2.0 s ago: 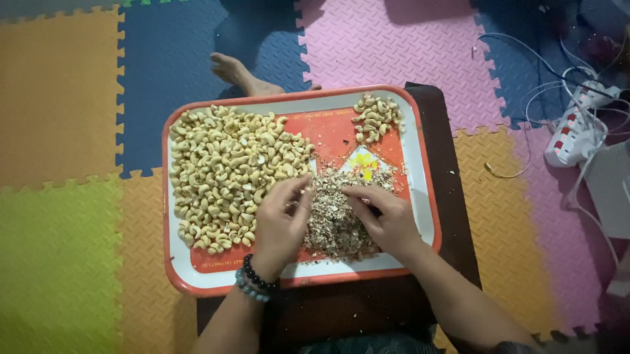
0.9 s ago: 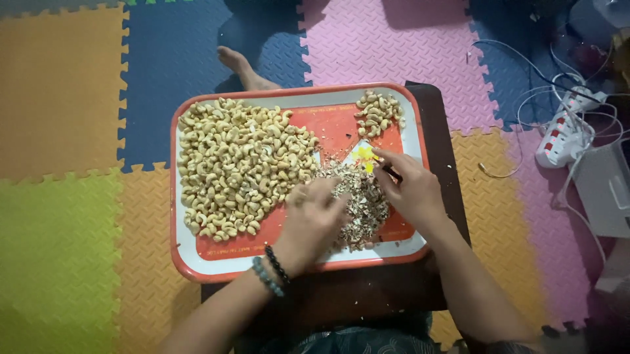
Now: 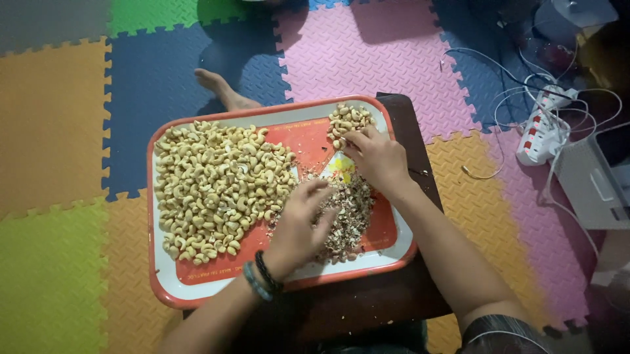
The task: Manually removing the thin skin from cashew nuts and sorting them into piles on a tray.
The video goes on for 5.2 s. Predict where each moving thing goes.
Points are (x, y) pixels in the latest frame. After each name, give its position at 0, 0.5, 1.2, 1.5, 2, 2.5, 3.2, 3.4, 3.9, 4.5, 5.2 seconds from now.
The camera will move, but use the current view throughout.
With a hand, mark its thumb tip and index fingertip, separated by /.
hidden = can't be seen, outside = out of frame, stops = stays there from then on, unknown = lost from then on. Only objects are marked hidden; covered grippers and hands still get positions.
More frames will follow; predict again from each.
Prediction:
small dark peeling knife: (413, 171) (356, 164) (363, 187) (361, 190) (360, 191) (409, 200) (358, 192) (361, 193) (363, 185) (376, 172) (370, 170)
cashew nut: hidden (336, 158) (328, 177) (327, 181) (326, 181) (327, 185) (326, 185) (327, 184) (327, 177) (322, 174) hidden
left hand: (336, 210)/(335, 188) (323, 173)/(325, 156) (324, 185)/(327, 170) (325, 187)/(330, 173) (324, 187)/(328, 173) (329, 189)/(332, 178) (329, 193)/(331, 177) (328, 189)/(330, 180) (321, 181)/(323, 170) (326, 183)/(319, 170) (331, 186)/(329, 172)
right hand: (346, 149)/(348, 140) (337, 171)/(335, 164) (339, 183)/(330, 165) (339, 184)/(330, 170) (337, 188)/(329, 171) (339, 183)/(328, 171) (338, 190)/(327, 176) (339, 184)/(328, 177) (343, 184)/(336, 172) (356, 165)/(350, 156) (342, 179)/(341, 155)

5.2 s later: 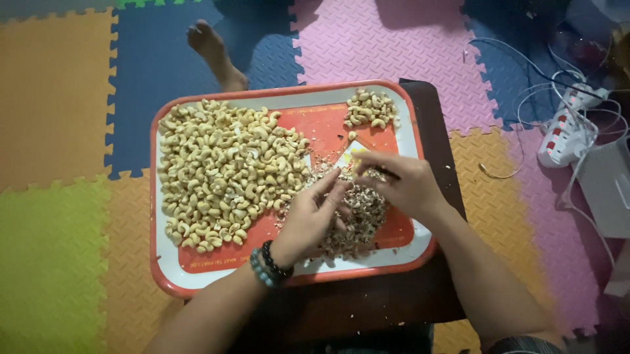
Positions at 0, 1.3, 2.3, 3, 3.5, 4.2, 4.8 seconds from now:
small dark peeling knife: (386, 173) (378, 194) (431, 199) (378, 198) (385, 191) (388, 180) (377, 192)
cashew nut: hidden (324, 181) (335, 195) (335, 194) (307, 161) hidden hidden
left hand: (342, 189)/(340, 173) (338, 191)/(330, 168) (342, 207)/(339, 190) (344, 206)/(340, 188) (316, 171)/(311, 163) (333, 181)/(337, 170) (338, 184)/(333, 176)
right hand: (354, 181)/(355, 155) (355, 188)/(342, 168) (351, 190)/(336, 184) (354, 194)/(343, 186) (363, 178)/(351, 169) (366, 172)/(358, 158) (353, 185)/(343, 174)

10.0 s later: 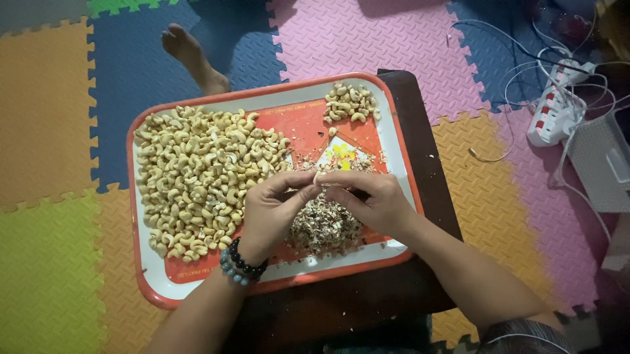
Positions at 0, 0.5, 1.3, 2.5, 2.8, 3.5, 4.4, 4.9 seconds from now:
small dark peeling knife: (358, 194) (362, 187) (412, 198) (361, 189) (358, 188) (356, 190) (357, 192) (363, 186)

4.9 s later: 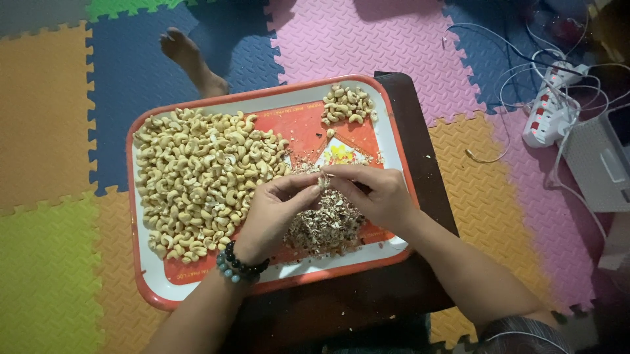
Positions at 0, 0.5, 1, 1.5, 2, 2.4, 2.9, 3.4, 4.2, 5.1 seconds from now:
small dark peeling knife: (361, 186) (371, 173) (408, 152) (361, 171) (363, 175) (363, 182) (400, 124) (428, 148) (409, 156) (411, 168)
cashew nut: (322, 182) (310, 174) hidden hidden hidden hidden hidden hidden hidden hidden
cashew nut: (331, 132) (331, 132) (329, 149) (328, 167) (315, 178) (313, 174) hidden hidden hidden hidden
left hand: (316, 189)/(318, 177) (313, 185)/(309, 169) (297, 177)/(304, 160) (325, 190)/(322, 160) (310, 179)/(318, 169) (308, 178)/(315, 167) (267, 155)/(268, 141) (296, 172)/(300, 158) (304, 176)/(308, 158) (337, 233)/(351, 219)
right hand: (335, 180)/(327, 168) (348, 162)/(339, 154) (345, 139)/(327, 133) (335, 175)/(332, 159) (342, 167)/(331, 149) (337, 173)/(323, 167) (375, 117)/(374, 102) (358, 129)/(356, 121) (372, 154)/(370, 137) (375, 171)/(375, 164)

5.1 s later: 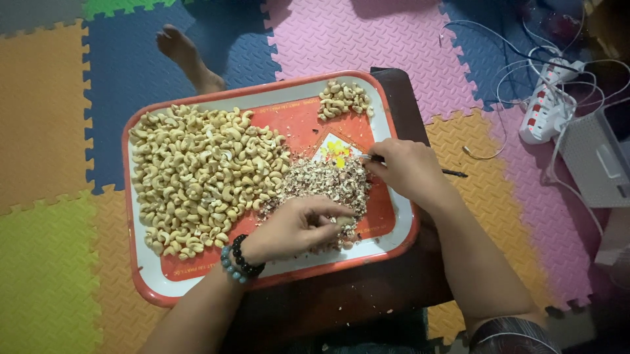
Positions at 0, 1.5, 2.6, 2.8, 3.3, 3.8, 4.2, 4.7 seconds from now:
small dark peeling knife: (409, 165) (350, 183) (357, 178) (350, 184) (349, 191) (402, 198) (350, 190) (353, 184)
cashew nut: (365, 158) (311, 168) (312, 168) (307, 171) (307, 182) (307, 181) (309, 182) (314, 176)
left hand: (336, 230)/(350, 215) (306, 172)/(308, 157) (300, 168)/(311, 160) (297, 167)/(311, 160) (301, 170)/(309, 173) (298, 166)/(309, 176) (303, 167)/(311, 168) (303, 167)/(312, 170)
right hand: (373, 168)/(373, 161) (328, 178)/(316, 157) (334, 171)/(321, 159) (328, 181)/(316, 171) (321, 186)/(311, 167) (325, 183)/(309, 175) (324, 187)/(315, 175) (331, 174)/(319, 165)

